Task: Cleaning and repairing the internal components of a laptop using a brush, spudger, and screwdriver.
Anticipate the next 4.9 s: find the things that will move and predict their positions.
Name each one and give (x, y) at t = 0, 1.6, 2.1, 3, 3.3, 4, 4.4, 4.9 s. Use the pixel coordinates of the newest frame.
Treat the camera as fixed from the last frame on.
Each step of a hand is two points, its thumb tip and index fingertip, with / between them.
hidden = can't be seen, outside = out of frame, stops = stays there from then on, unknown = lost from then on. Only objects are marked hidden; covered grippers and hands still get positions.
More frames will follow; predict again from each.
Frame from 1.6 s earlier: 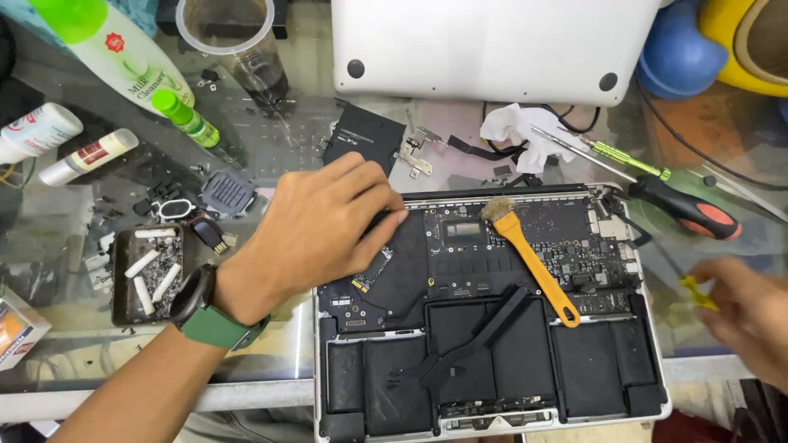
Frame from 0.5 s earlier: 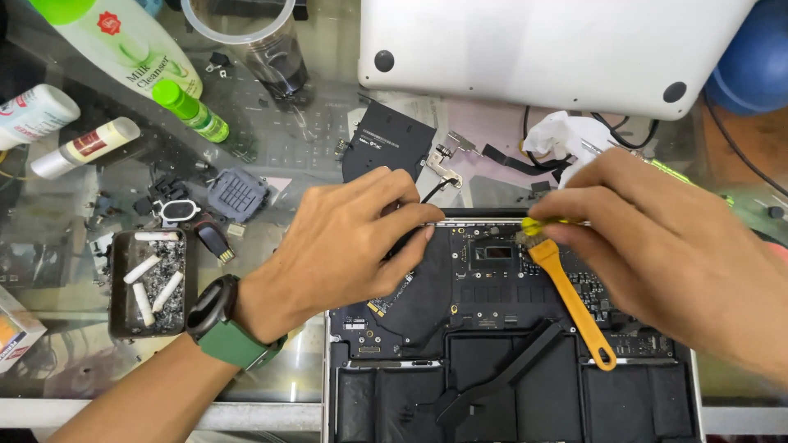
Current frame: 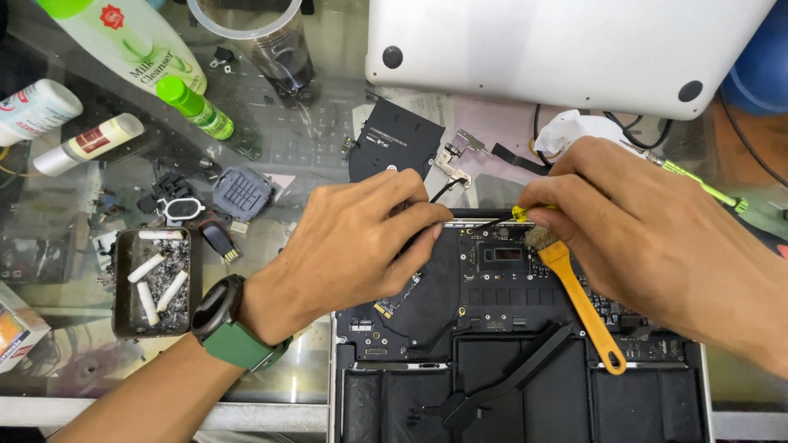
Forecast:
small yellow screwdriver: (517, 215) (766, 275) (765, 290) (762, 316) stops
green metal precision screwdriver: (699, 186) (699, 186) (699, 186) (754, 157) (781, 231) (568, 377) (564, 232) (664, 176)
black laptop heatsink with heat pipe: (517, 379) (517, 379) (517, 379) (517, 379) (517, 379) (507, 377) (493, 217) (404, 148)
left hand: (438, 220)/(438, 214) (441, 216)/(437, 198) (462, 218)/(459, 198) (445, 227)/(443, 212) (461, 243)/(450, 219) (437, 222)/(448, 225) (437, 224)/(456, 190) (362, 149)/(374, 123)
right hand: (540, 217)/(532, 191) (757, 286)/(726, 254) unknown

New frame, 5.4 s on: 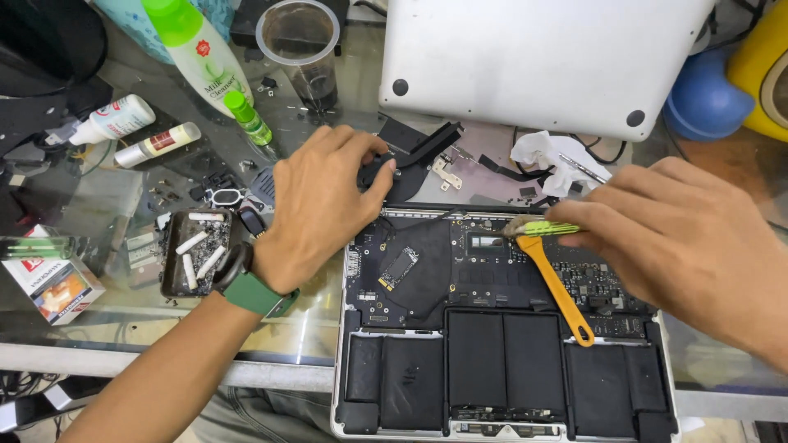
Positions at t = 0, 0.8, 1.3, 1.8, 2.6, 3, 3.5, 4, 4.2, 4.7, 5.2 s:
green metal precision screwdriver: (544, 228) (475, 211) (475, 212) (471, 210) (464, 208) (463, 215) (465, 212) (467, 210) (467, 209) (470, 200) (466, 211)
left hand: (390, 163)/(378, 155) (484, 227)/(492, 206) (479, 223)/(470, 210) (481, 222)/(473, 210) (479, 225)/(481, 198) (468, 225)/(478, 206) (472, 226)/(470, 208) (476, 231)/(469, 211) (474, 224)/(467, 207) (482, 227)/(460, 211) (475, 228)/(463, 214)
right hand: (566, 241)/(560, 215) (496, 200)/(525, 191) (482, 202)/(503, 193) (471, 216)/(537, 208) (513, 205)/(461, 193) (515, 204)/(432, 194) (520, 213)/(478, 199) (517, 206)/(507, 212) (513, 224)/(457, 191) (499, 208)/(493, 196) (519, 231)/(464, 195)

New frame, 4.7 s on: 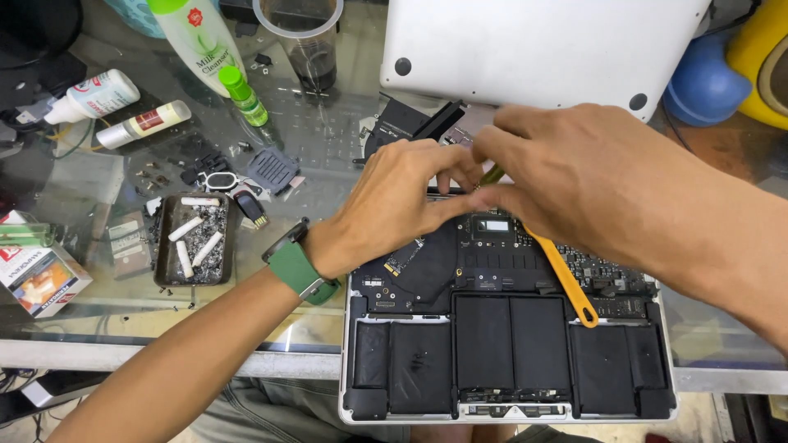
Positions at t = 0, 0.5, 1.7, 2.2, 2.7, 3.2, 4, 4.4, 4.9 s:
green metal precision screwdriver: (491, 176) (486, 188) (474, 161) (473, 158) (475, 155) (453, 121) (441, 99) (439, 89) (447, 106)
left hand: (493, 208)/(470, 191) (486, 209)/(473, 194) (481, 203)/(468, 188) (479, 199)/(466, 182) (477, 198)/(471, 178) (463, 163)/(445, 153) (452, 144)/(442, 133) (450, 137)/(443, 122) (455, 151)/(450, 133)
right hand: (509, 188)/(503, 176) (528, 212)/(473, 175) (529, 178)/(521, 133) (517, 192)/(510, 162) (515, 197)/(508, 174) (479, 206)/(479, 208) (481, 207)/(486, 206) (516, 153)/(521, 153) (512, 176)/(520, 177)

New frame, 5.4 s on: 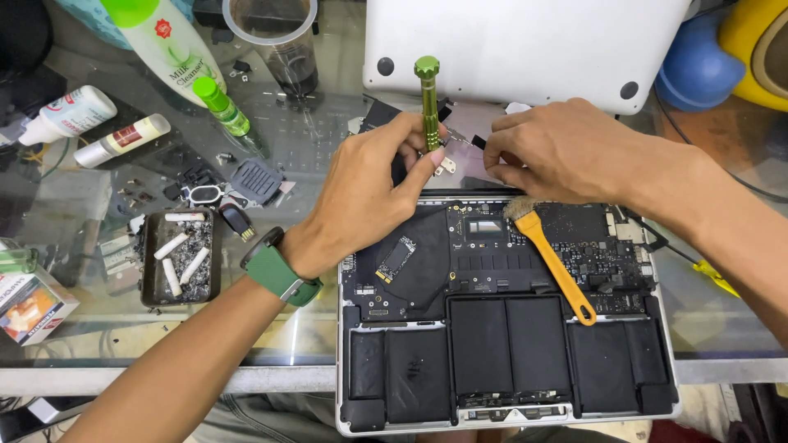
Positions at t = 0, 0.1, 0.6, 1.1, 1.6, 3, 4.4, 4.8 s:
green metal precision screwdriver: (430, 111) (429, 111) (458, 111) (487, 173) (578, 258) (609, 298) (480, 151) (465, 194)
orange-handled brush: (552, 262) (552, 262) (552, 262) (552, 262) (552, 262) (578, 304) stops
left hand: (440, 156)/(437, 139) (439, 157)/(438, 137) (452, 160)/(449, 129) (467, 187)/(475, 153) (425, 229)/(415, 207) (409, 139)/(395, 134) (441, 191)/(429, 183) (445, 214)/(432, 183)
right hand: (498, 171)/(500, 171) (500, 166)/(496, 166) (496, 112)/(488, 52) (511, 191)/(510, 160) (555, 283)/(598, 256) (606, 312)/(618, 298) (472, 207)/(495, 183) (474, 200)/(482, 191)

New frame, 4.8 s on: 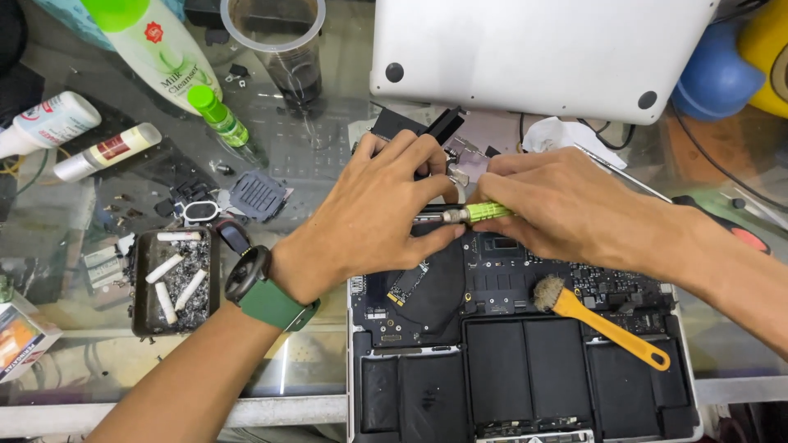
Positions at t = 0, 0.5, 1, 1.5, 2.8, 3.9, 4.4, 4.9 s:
green metal precision screwdriver: (480, 212) (447, 203) (458, 141) (469, 140) (519, 104) (539, 197) stops
left hand: (460, 233)/(446, 200) (459, 231)/(452, 194) (458, 231)/(446, 204) (460, 233)/(444, 200) (470, 186)/(447, 157) (514, 226)/(506, 205) (510, 223)/(497, 208) (507, 222)/(491, 207)
right hand: (489, 218)/(500, 210) (473, 213)/(487, 202) (469, 223)/(450, 188) (470, 218)/(467, 194) (515, 148)/(540, 171) (549, 188)/(533, 189) (528, 191)/(527, 189) (524, 196)/(525, 193)

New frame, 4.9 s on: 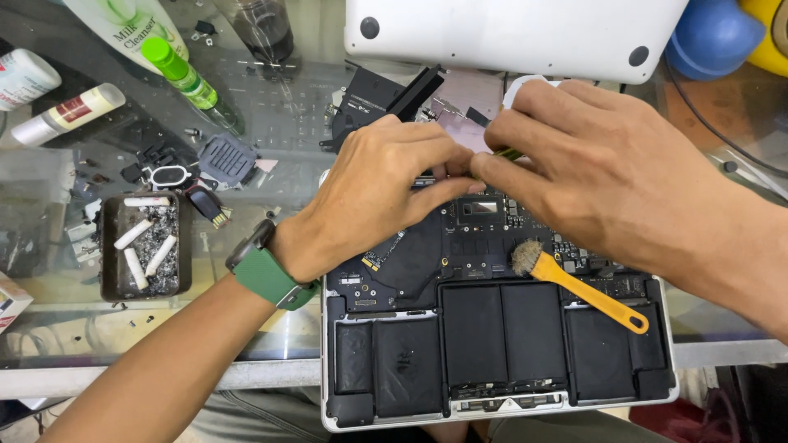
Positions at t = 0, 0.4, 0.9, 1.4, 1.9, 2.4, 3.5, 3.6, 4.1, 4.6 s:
green metal precision screwdriver: (505, 155) hidden hidden hidden hidden hidden hidden (498, 166) (581, 135) (562, 143)
left hand: (480, 185)/(463, 169) (471, 184)/(438, 175) (479, 191)/(478, 168) (478, 189)/(483, 131) (479, 194)/(480, 128) (454, 187)/(473, 116) (440, 178)/(458, 158) (447, 181)/(455, 161) (457, 190)/(462, 161) (461, 183)/(457, 172)
right hand: (495, 155)/(496, 152) (507, 151)/(499, 164) (507, 168)/(455, 142) (494, 168)/(464, 148) (497, 174)/(462, 147) (454, 184)/(450, 144) (493, 160)/(510, 158) (542, 176)/(524, 145) (571, 158)/(564, 136) (550, 153)/(537, 139)

